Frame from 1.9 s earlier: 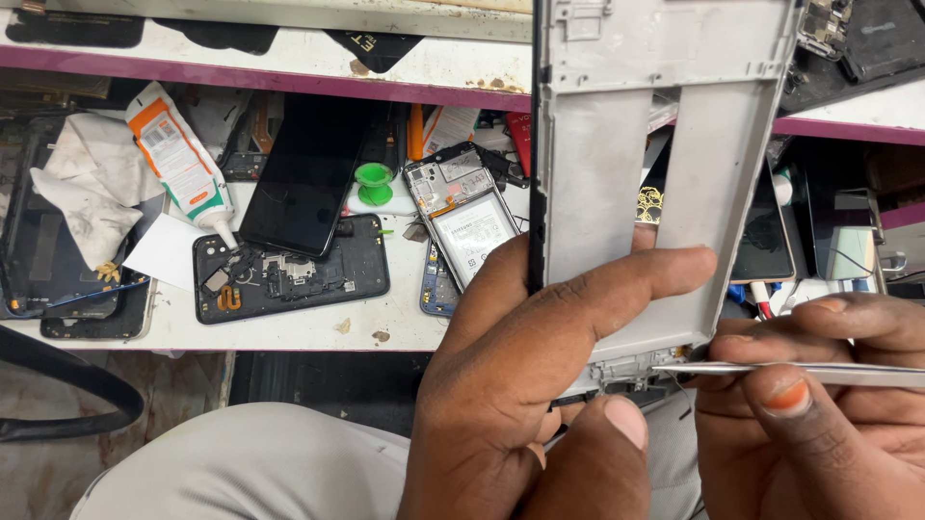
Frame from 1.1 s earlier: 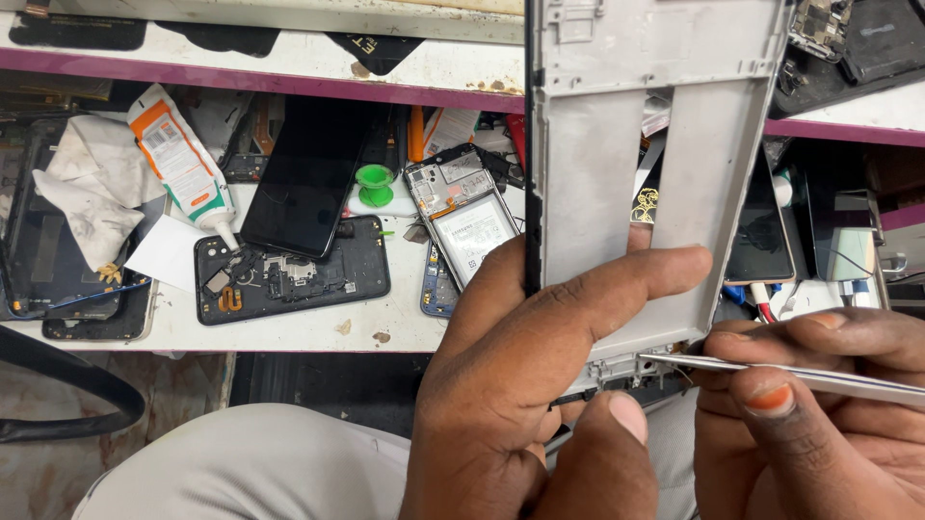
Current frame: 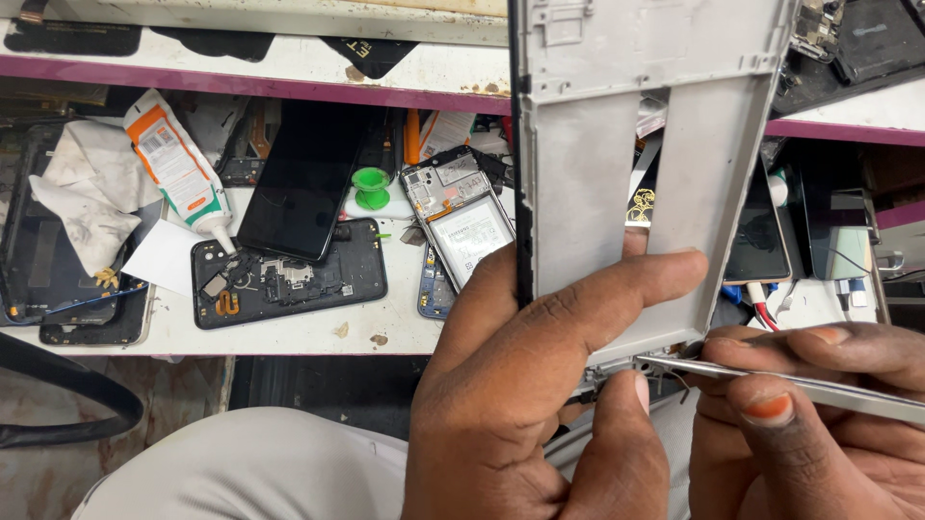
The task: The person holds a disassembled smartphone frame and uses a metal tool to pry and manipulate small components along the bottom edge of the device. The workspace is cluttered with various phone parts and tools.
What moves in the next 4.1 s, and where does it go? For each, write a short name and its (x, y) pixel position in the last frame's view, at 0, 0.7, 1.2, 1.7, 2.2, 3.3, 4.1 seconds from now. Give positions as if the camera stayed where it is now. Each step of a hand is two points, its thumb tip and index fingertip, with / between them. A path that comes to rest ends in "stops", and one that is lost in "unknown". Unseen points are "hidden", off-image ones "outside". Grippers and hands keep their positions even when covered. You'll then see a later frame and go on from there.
gray smartphone frame: (639, 181) (638, 182) (641, 183) (627, 187) (627, 187) (607, 182) (594, 188)
left hand: (611, 402)/(685, 259) (612, 394)/(687, 263) (607, 386)/(683, 259) (602, 387)/(672, 263) (603, 396)/(672, 261) (590, 399)/(664, 256) (620, 381)/(655, 257)
right hand: (764, 377)/(814, 331) (750, 378)/(807, 340) (760, 380)/(822, 361) (784, 384)/(830, 349) (767, 385)/(824, 341) (784, 387)/(829, 362) (768, 382)/(820, 352)

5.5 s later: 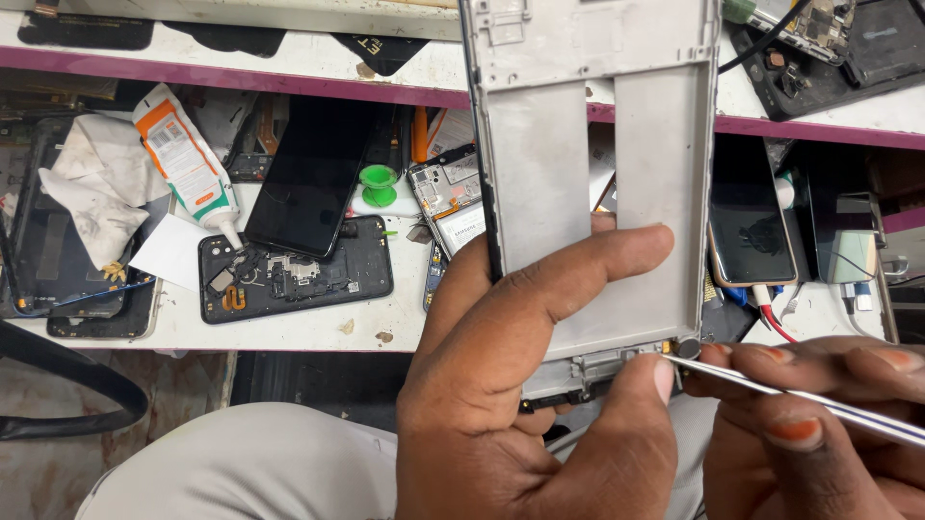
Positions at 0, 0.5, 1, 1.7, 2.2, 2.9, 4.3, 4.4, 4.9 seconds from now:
gray smartphone frame: (596, 176) (596, 168) (605, 165) (603, 165) (604, 166) (593, 165) (572, 165) stops
metal tweezers: (801, 397) (807, 409) (807, 413) (810, 412) (807, 414) (806, 413) (799, 429) stops
left hand: (640, 388)/(665, 244) (645, 378)/(675, 233) (642, 377)/(682, 230) (644, 373)/(679, 235) (641, 370)/(679, 239) (649, 370)/(670, 239) (651, 354)/(651, 256) stops
right hand: (792, 396)/(837, 377) (816, 405)/(797, 390) (830, 391)/(814, 398) (836, 396)/(812, 394) (850, 398)/(826, 396) (813, 364)/(787, 354) (821, 383)/(782, 353) (816, 383)/(776, 353) (814, 388)/(764, 358)

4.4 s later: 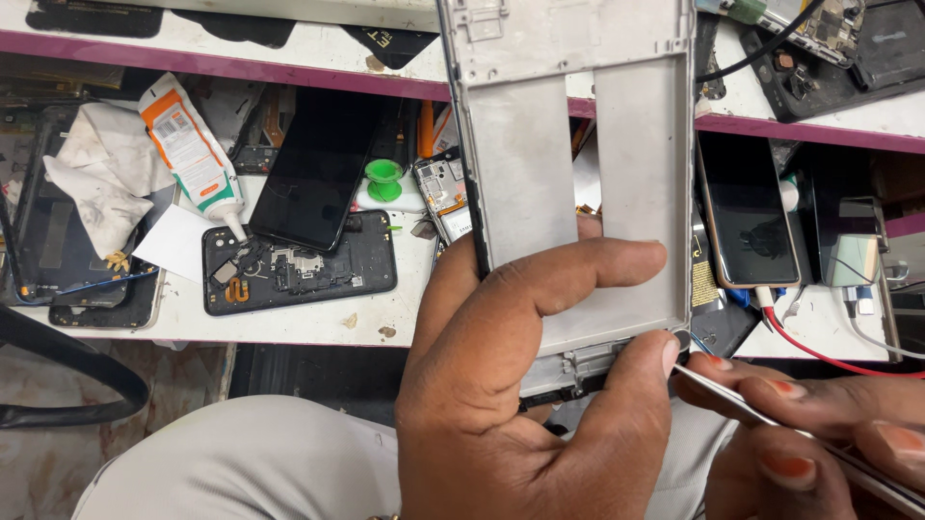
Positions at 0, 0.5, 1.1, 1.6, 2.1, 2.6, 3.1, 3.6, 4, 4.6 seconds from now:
gray smartphone frame: (578, 173) (578, 173) (575, 175) (577, 175) (597, 178) (595, 178) (592, 178) (596, 182) stops
metal tweezers: (798, 435) (799, 441) (790, 440) (796, 437) (781, 425) (778, 426) (776, 435) (783, 429) (771, 432) (763, 436)
left hand: (651, 360)/(652, 266) (650, 358)/(655, 264) (649, 357)/(650, 259) (608, 336)/(655, 233) (634, 352)/(692, 234) (638, 361)/(710, 231) (632, 378)/(716, 226) (626, 398)/(715, 230) (619, 404)/(722, 224) (602, 423)/(712, 222)
right hand: (815, 390)/(775, 360) (813, 396)/(764, 365) (773, 409)/(723, 438) (773, 402)/(715, 395) (750, 385)/(695, 392) (755, 381)/(699, 391) (783, 395)/(714, 384) (763, 382)/(703, 396) (731, 379)/(686, 416) (761, 405)/(706, 384)

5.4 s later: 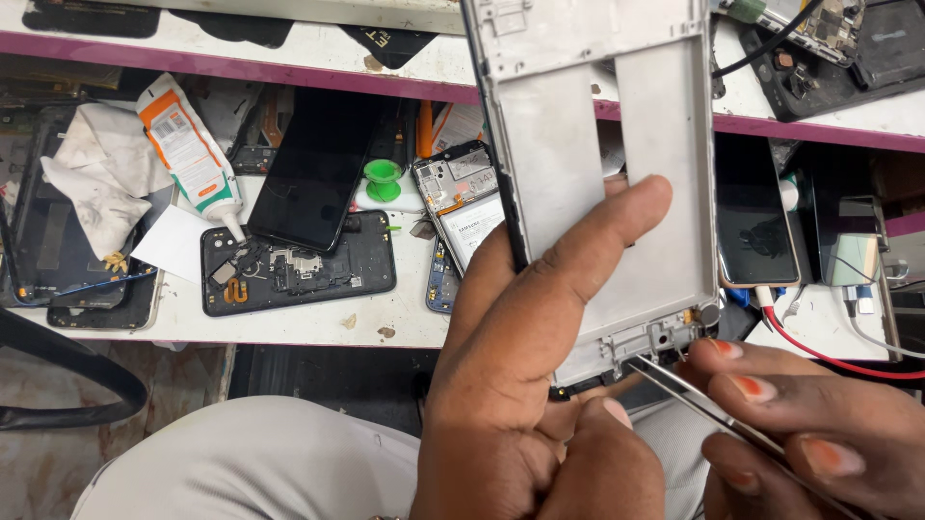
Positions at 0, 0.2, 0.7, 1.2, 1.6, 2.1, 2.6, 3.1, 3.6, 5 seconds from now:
metal tweezers: (744, 433) (746, 429) (730, 448) (754, 443) (741, 452) (753, 459) (784, 423) (785, 421) (783, 426) (786, 432)
left hand: (578, 443)/(656, 198) (581, 435)/(652, 201) (578, 437)/(644, 201) (575, 444)/(657, 205) (581, 429)/(656, 206) (590, 416)/(654, 195) (589, 417)/(654, 203) (584, 417)/(653, 204) (582, 410)/(648, 207) (581, 424)/(651, 205)
right hand: (746, 439)/(729, 379) (732, 441)/(735, 382) (716, 437)/(730, 395) (768, 394)/(744, 412) (751, 411)/(732, 431) (749, 386)/(727, 367) (789, 370)/(770, 350) (791, 373)/(776, 350) (796, 374)/(782, 349) (785, 372)/(778, 343)

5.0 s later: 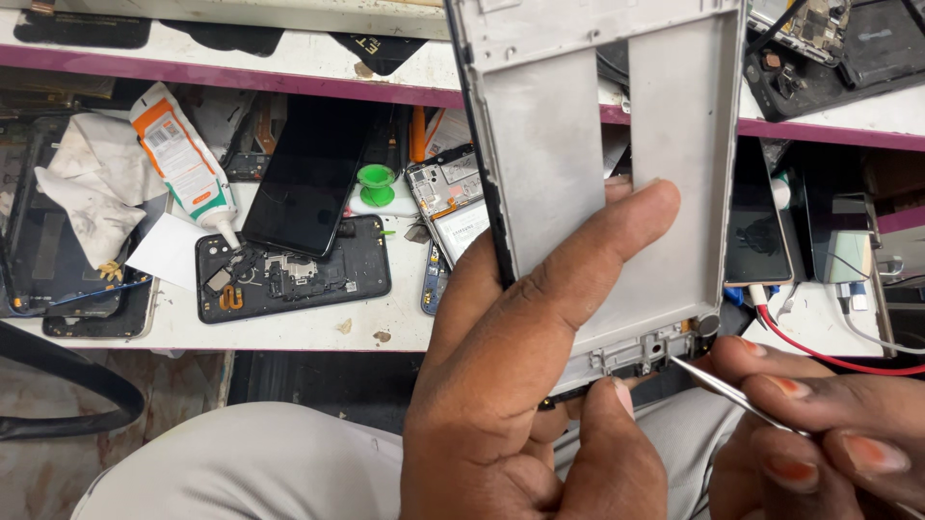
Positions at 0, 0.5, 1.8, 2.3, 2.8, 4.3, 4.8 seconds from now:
metal tweezers: (786, 428) (781, 425) (762, 430) (759, 431) (759, 430) (745, 438) (740, 442)
left hand: (581, 422)/(650, 201) (585, 424)/(652, 199) (590, 426)/(663, 212) (589, 413)/(661, 206) (586, 431)/(663, 201) (581, 436)/(666, 212) (584, 426)/(671, 213)
right hand: (785, 368)/(777, 339) (787, 370)/(781, 339) (784, 373)/(778, 338) (775, 377)/(770, 341) (774, 369)/(763, 341) (767, 387)/(764, 348) (755, 392)/(744, 356)

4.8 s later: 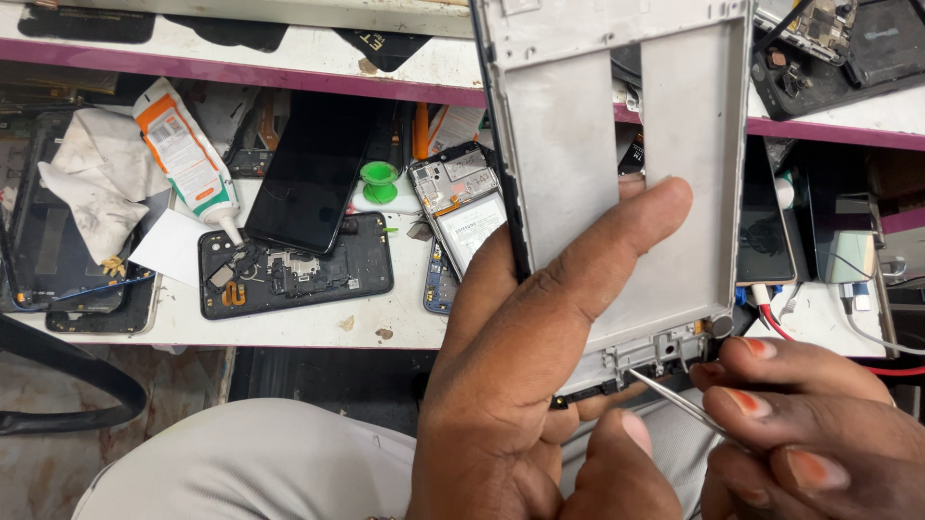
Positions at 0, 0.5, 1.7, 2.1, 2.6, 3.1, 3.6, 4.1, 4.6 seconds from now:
gray smartphone frame: (626, 163) (626, 164) (633, 161) (624, 166) (633, 173) (639, 176) (646, 175) (652, 181) (670, 187)
metal tweezers: (740, 441) (739, 441) (721, 451) (721, 456) (749, 434) (743, 437) (737, 441) stops
left hand: (588, 423)/(676, 211) (587, 435)/(674, 204) (574, 445)/(681, 209) (580, 445)/(676, 212) (607, 416)/(674, 208) (614, 401)/(678, 213) (606, 420)/(685, 217) (602, 393)/(688, 225) (590, 377)/(709, 223)
right hand: (756, 391)/(744, 355) (738, 395)/(722, 365) (726, 398)/(709, 373) (727, 396)/(713, 374) (734, 391)/(720, 374) (733, 390)/(719, 373) (736, 390)/(721, 376) (756, 373)/(746, 351) (772, 414)/(761, 384)

